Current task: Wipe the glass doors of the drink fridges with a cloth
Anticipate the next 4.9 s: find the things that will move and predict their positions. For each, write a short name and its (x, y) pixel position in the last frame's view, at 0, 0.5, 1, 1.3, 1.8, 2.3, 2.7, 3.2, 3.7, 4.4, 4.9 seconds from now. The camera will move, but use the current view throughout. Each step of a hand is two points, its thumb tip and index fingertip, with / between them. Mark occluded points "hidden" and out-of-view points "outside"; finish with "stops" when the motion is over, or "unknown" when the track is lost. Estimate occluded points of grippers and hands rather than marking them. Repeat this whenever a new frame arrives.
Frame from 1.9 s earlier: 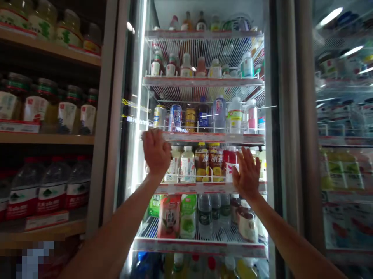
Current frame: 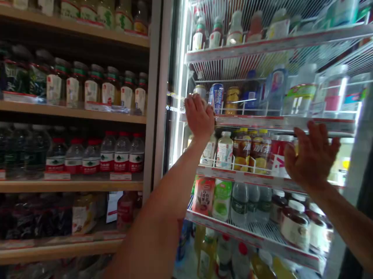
small beige cloth: (202, 107) (230, 117) (221, 117) (243, 121) (227, 106) (216, 94) (219, 102) (229, 129) (210, 127) (228, 139) (199, 119)
left hand: (221, 111)/(217, 97) (226, 122)/(225, 107) (224, 121)/(228, 105) (235, 122)/(240, 104) (236, 115)/(240, 98) (236, 109)/(240, 89) (234, 113)/(236, 93) (226, 135)/(230, 120) (215, 136)/(219, 121) (226, 145)/(236, 131) (212, 132)/(213, 114)
right hand: (285, 145)/(295, 127) (286, 145)/(295, 127) (287, 145)/(291, 130) (287, 145)/(290, 131) (288, 146)/(290, 131) (290, 145)/(291, 132) (290, 147)/(291, 133) stops

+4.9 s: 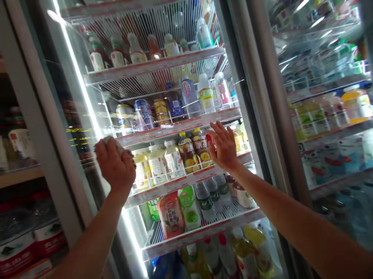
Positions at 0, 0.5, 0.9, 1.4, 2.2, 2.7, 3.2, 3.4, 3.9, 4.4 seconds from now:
small beige cloth: (115, 149) (171, 133) (187, 122) (201, 105) (235, 91) (238, 130) (211, 152) (239, 111) (215, 143) (241, 175)
left hand: (141, 155)/(131, 138) (167, 139)/(166, 122) (181, 122)/(182, 105) (214, 119)/(217, 102) (187, 158)/(175, 140) (186, 160)/(176, 142) (186, 164)/(177, 147) (184, 170)/(177, 154) (184, 171)/(178, 156) (184, 174)/(179, 159)
right hand: (210, 143)/(205, 131) (210, 143)/(204, 133) (211, 143)/(205, 134) (244, 143)/(240, 128) (227, 114)/(227, 101) (240, 139)/(237, 123) (222, 151)/(211, 139) (236, 136)/(232, 119) (223, 152)/(212, 140) (245, 172)/(237, 160)

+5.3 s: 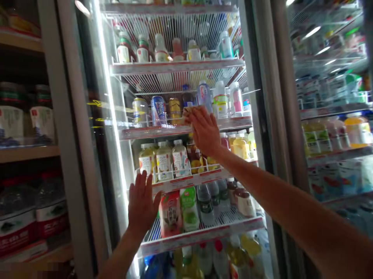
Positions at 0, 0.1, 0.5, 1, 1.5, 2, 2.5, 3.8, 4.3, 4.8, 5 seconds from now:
small beige cloth: (192, 115) (174, 140) (141, 170) (112, 217) (168, 177) (187, 188) (223, 195) (264, 198) (242, 208) (229, 216) (254, 194)
left hand: (160, 193)/(152, 177) (156, 194)/(149, 179) (131, 206)/(121, 192) (102, 229)/(96, 210) (144, 233)/(141, 216) (170, 237)/(158, 223) (193, 223)/(184, 207) (196, 221)/(186, 206) (197, 226)/(188, 211) (197, 228)/(190, 214) (197, 229)/(190, 214)
right hand: (192, 144)/(184, 129) (184, 152)/(173, 139) (154, 173)/(139, 163) (123, 213)/(105, 211) (176, 200)/(163, 190) (197, 208)/(185, 197) (231, 202)/(225, 190) (250, 212)/(252, 198) (243, 225)/(244, 211) (239, 225)/(236, 211) (243, 213)/(245, 199)

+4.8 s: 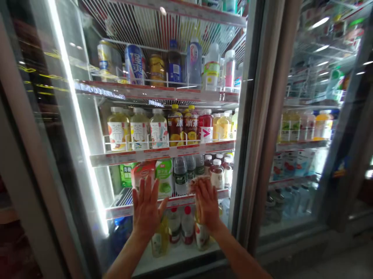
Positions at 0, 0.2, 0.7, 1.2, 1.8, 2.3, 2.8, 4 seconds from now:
small beige cloth: (199, 185) (225, 168) (186, 180) (207, 170) (186, 173) (216, 156) (191, 166) (97, 141)
left hand: (166, 195)/(158, 181) (166, 195)/(159, 181) (164, 199)/(159, 183) (164, 202)/(160, 185) (164, 200)/(158, 185) (164, 201)/(160, 186) (207, 184)/(203, 165) (133, 157)/(123, 141)
right hand: (206, 193)/(205, 181) (212, 184)/(215, 171) (199, 185)/(193, 173) (199, 184)/(199, 170) (198, 177)/(195, 164) (203, 176)/(205, 162) (202, 187)/(209, 169) (209, 142)/(214, 124)

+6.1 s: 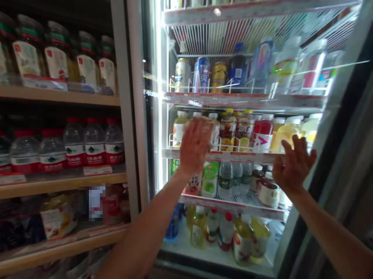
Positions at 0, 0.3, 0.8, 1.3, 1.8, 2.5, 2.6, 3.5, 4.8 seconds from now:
small beige cloth: (201, 129) (229, 136) (242, 110) (312, 102) (297, 200) (249, 204) (242, 176) (187, 193) (275, 187)
left hand: (205, 144)/(209, 129) (216, 147)/(227, 132) (243, 131)/(262, 115) (299, 130)/(325, 111) (288, 200)/(313, 199) (239, 204)/(257, 202) (230, 195)/(247, 193) (180, 195)/(192, 192) (266, 199)/(285, 194)
right hand: (275, 156)/(282, 140) (275, 155)/(281, 139) (289, 154)/(301, 135) (335, 163)/(366, 144) (335, 195)/(357, 179) (275, 200)/(278, 183) (269, 198)/(271, 182) (246, 198)/(240, 183) (295, 210)/(300, 193)

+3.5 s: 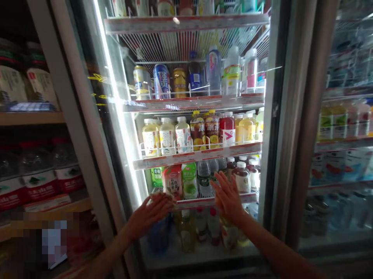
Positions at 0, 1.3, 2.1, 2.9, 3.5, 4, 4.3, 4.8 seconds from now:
small beige cloth: (164, 201) (241, 175) (252, 170) (176, 196) (116, 180) (163, 168) (182, 164) (196, 146)
left hand: (158, 205)/(169, 198) (236, 187)/(249, 179) (246, 194)/(261, 188) (174, 206)/(184, 199) (142, 187)/(131, 177) (165, 177)/(163, 163) (183, 174)/(186, 161) (205, 165)/(210, 151)
right hand: (218, 191)/(211, 179) (258, 191)/(258, 176) (272, 191)/(276, 175) (237, 198)/(234, 183) (221, 187)/(218, 173) (220, 177)/(220, 162) (229, 175)/(229, 160) (245, 172)/(248, 156)

